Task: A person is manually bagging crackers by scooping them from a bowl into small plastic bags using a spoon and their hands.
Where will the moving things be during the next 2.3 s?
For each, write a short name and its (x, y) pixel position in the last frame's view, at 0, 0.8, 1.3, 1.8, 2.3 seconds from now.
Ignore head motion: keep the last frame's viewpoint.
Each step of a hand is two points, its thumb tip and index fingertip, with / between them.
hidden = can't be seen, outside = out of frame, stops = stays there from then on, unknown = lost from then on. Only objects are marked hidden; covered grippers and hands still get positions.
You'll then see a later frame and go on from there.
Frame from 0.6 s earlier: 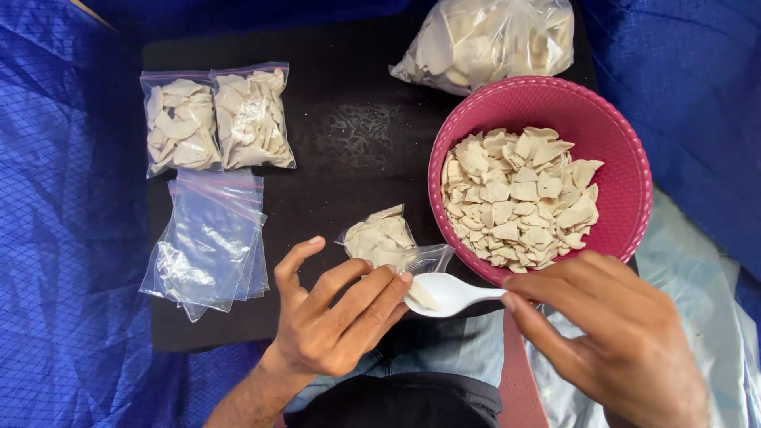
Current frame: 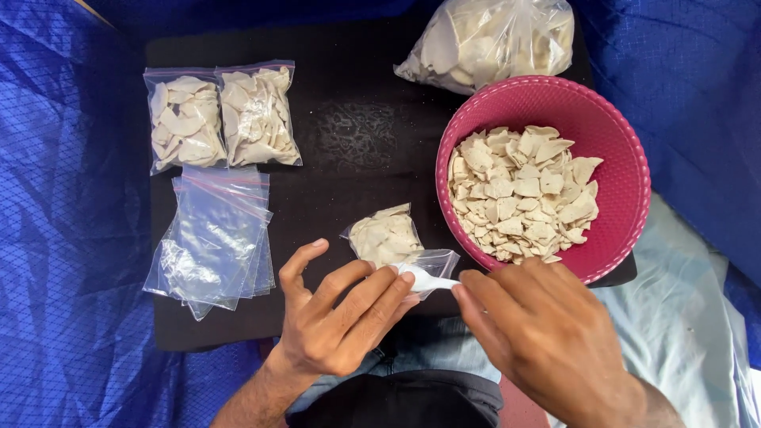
white plastic spoon: (428, 282) (628, 162) (596, 168) (601, 142) (577, 161)
small partly filled zip bag of crackers: (392, 244) (431, 222) (436, 204) (436, 198) (445, 203)
left hand: (419, 289)/(407, 279) (432, 236)/(416, 238) (431, 207)/(423, 207) (439, 208)/(426, 199) (453, 218)/(437, 212)
right hand: (453, 293)/(469, 285) (665, 174)/(668, 185) (625, 184)/(628, 180) (637, 156)/(643, 147) (615, 170)/(620, 168)

